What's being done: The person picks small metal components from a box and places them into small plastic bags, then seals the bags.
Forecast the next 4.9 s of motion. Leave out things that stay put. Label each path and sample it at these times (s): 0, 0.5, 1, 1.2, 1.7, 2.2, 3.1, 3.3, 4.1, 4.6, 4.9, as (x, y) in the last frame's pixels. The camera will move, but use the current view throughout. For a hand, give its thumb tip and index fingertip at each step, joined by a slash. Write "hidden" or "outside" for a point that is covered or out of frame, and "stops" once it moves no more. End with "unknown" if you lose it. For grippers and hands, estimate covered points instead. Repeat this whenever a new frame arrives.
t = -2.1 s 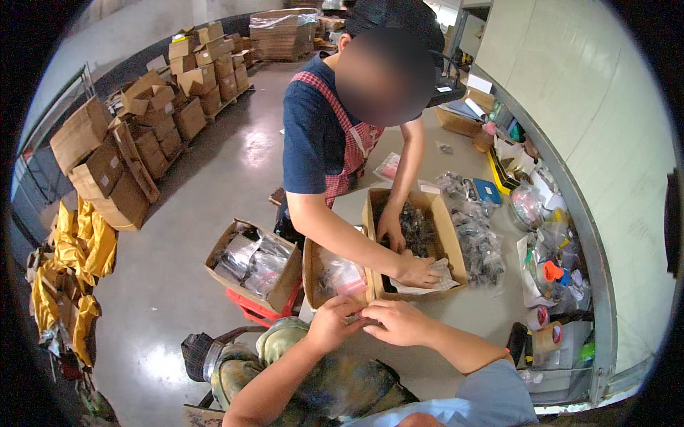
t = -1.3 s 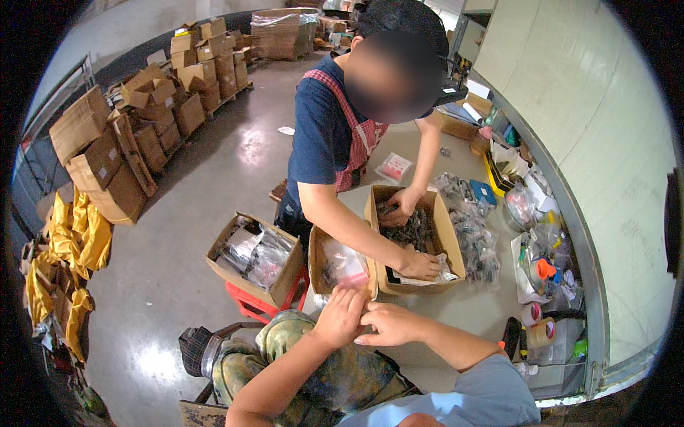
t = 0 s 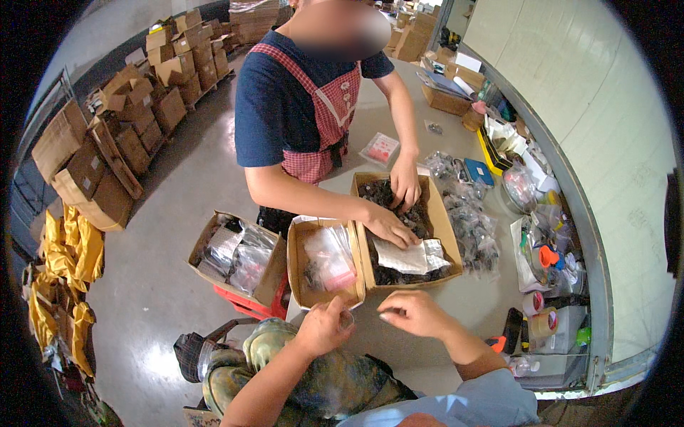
small clear zip bag: (346, 319) (345, 320) (348, 318) (344, 321) (345, 317) (347, 318) (330, 334) (329, 338) (343, 309) stops
small dark metal parts: hidden hidden (420, 251) (444, 218) (425, 238) (400, 262) (333, 330) (333, 333) (343, 316) (339, 316) (337, 317)
left hand: (351, 326)/(347, 303) (352, 326)/(349, 297) (354, 326)/(347, 306) (351, 327)/(346, 304) (352, 325)/(349, 296) (362, 334)/(360, 302) (348, 352)/(361, 328) (346, 347)/(360, 295) (341, 298)/(348, 302) (334, 297)/(340, 301) (333, 295)/(337, 298)
right hand: (385, 316)/(384, 309) (414, 271)/(410, 260) (416, 259)/(422, 257) (439, 196)/(442, 202) (427, 238)/(425, 236) (398, 254)/(402, 254) (350, 335)/(329, 324) (348, 340)/(338, 333) (350, 304)/(353, 298) (340, 316)/(341, 309) (349, 307)/(353, 299)

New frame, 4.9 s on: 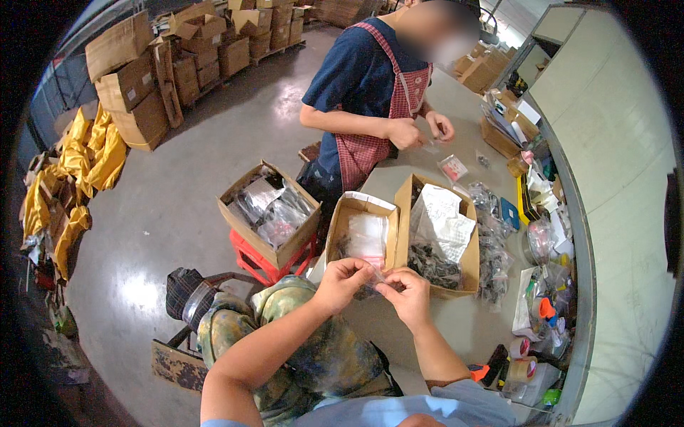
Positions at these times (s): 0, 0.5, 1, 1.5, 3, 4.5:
small clear zip bag: hidden hidden hidden hidden (362, 254) (366, 281)
left hand: (371, 269)/(373, 274) (370, 268)/(372, 273) (373, 277)/(373, 279) (367, 272)/(368, 274) (352, 258)/(351, 252) (368, 287)/(367, 276)
right hand: (379, 286)/(385, 280) (383, 284)/(395, 286) (381, 282)/(385, 277) (391, 289)/(396, 288) (377, 253)/(370, 248) (378, 293)/(379, 284)

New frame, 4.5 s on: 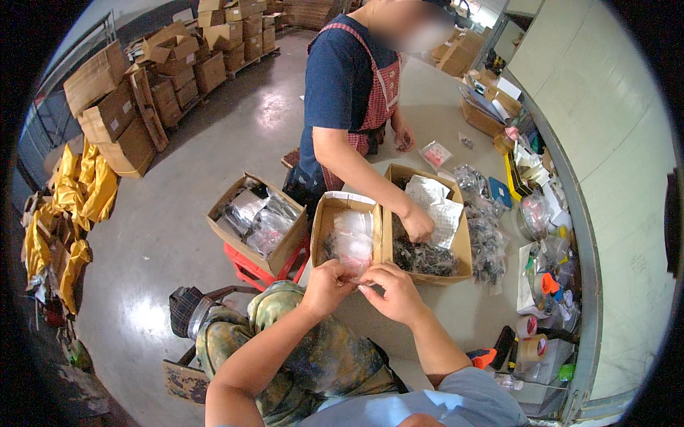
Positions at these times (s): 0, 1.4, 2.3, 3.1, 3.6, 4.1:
small clear zip bag: (352, 278) (351, 289) (356, 285) (355, 291) (354, 290) (347, 307)
small dark metal parts: hidden hidden hidden (364, 286) (362, 274) (348, 310)
left hand: (355, 284)/(354, 273) (356, 300)/(355, 277) (362, 298)/(360, 276) (372, 310)/(376, 283) (373, 308)/(379, 274) (358, 294)/(372, 264)
right hand: (364, 288)/(364, 279) (407, 235)/(407, 231) (441, 209)/(444, 207) (368, 290)/(366, 282) (366, 284)/(356, 258) (364, 295)/(357, 285)

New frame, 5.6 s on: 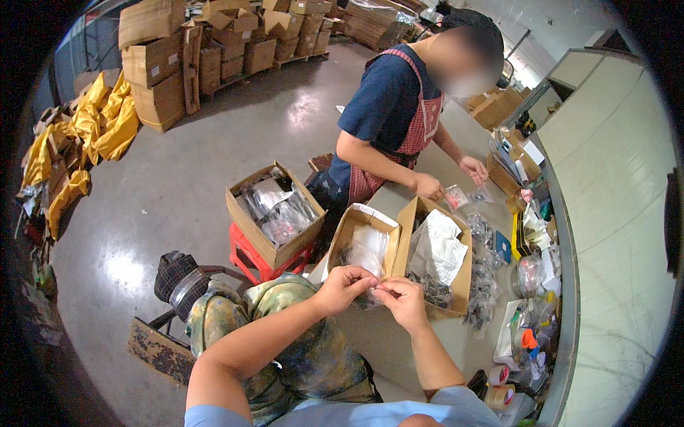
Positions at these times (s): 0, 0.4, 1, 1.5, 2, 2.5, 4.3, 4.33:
small clear zip bag: (372, 294) (371, 295) (429, 304) hidden hidden hidden hidden hidden
small dark metal parts: (370, 299) (369, 299) (429, 303) hidden hidden hidden hidden hidden
small clear zip bag: hidden hidden hidden hidden (366, 271) (375, 287) (368, 300) (369, 300)
left hand: (373, 281)/(374, 284) (374, 283)/(371, 288) (372, 289)/(371, 290) (364, 329)/(358, 318) (367, 326)/(362, 315) (367, 275)/(372, 272) (370, 309)/(376, 288) (370, 309)/(376, 287)
right hand: (375, 293)/(379, 289) (375, 292)/(379, 290) (447, 301)/(449, 305) (370, 296)/(371, 296) (366, 286)/(368, 282) (380, 306)/(381, 300) (409, 258)/(411, 260) (412, 255)/(412, 258)

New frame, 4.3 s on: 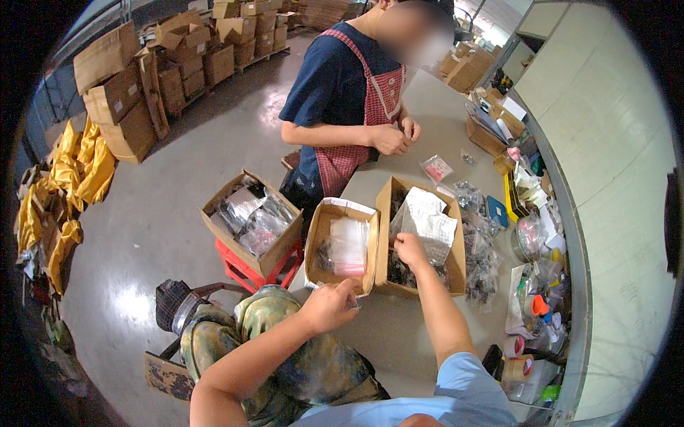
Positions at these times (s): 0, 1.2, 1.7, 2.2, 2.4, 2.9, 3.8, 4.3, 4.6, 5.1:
small clear zip bag: (352, 300) (350, 305) (353, 305) (340, 302) (336, 309) (335, 319) (351, 295) (356, 293) (356, 296) (360, 291)
small dark metal parts: hidden (354, 302) (349, 299) (344, 297) (335, 316) (332, 326) (348, 301) stops
left hand: (354, 310)/(356, 286) (361, 320)/(362, 286) (360, 315)/(361, 267) (357, 314)/(364, 270) (355, 310)/(359, 262) (352, 309)/(361, 265) (354, 280)/(362, 276) (354, 280)/(356, 282) (354, 283)/(354, 283) (345, 274)/(347, 274)
right hand: (395, 241)/(397, 243) (363, 307)/(354, 294) (348, 299)/(348, 290) (341, 269)/(338, 265) (352, 290)/(341, 289) (354, 308)/(348, 300) (357, 293)/(363, 286) (355, 295)/(359, 294) (360, 291)/(364, 287) (383, 298)/(387, 300)

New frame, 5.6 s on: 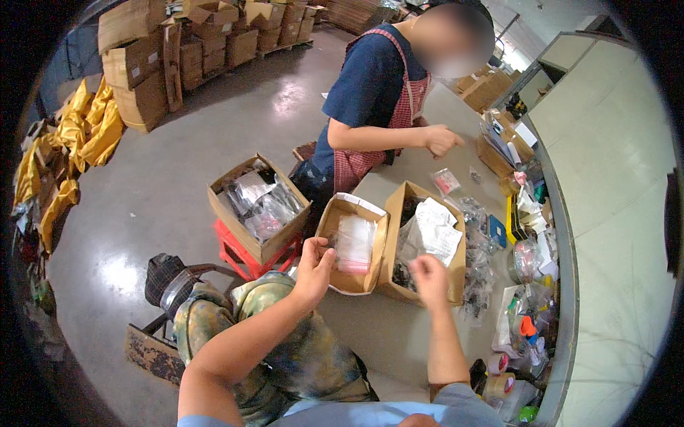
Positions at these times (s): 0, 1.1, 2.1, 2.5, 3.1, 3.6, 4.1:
small clear zip bag: hidden (363, 268) (365, 280) (364, 292) (350, 288) (347, 283) (350, 279)
left hand: (332, 251)/(327, 243) (360, 278)/(361, 266) (360, 283)/(355, 277) (362, 298)/(366, 268) (356, 302)/(357, 276) (354, 298)/(352, 272) (357, 298)/(356, 262)
right hand: (417, 262)/(419, 264) (367, 275)/(371, 263) (373, 285)/(374, 276) (361, 320)/(362, 302) (403, 251)/(401, 252) (404, 212)/(405, 209) (416, 219)/(420, 226)

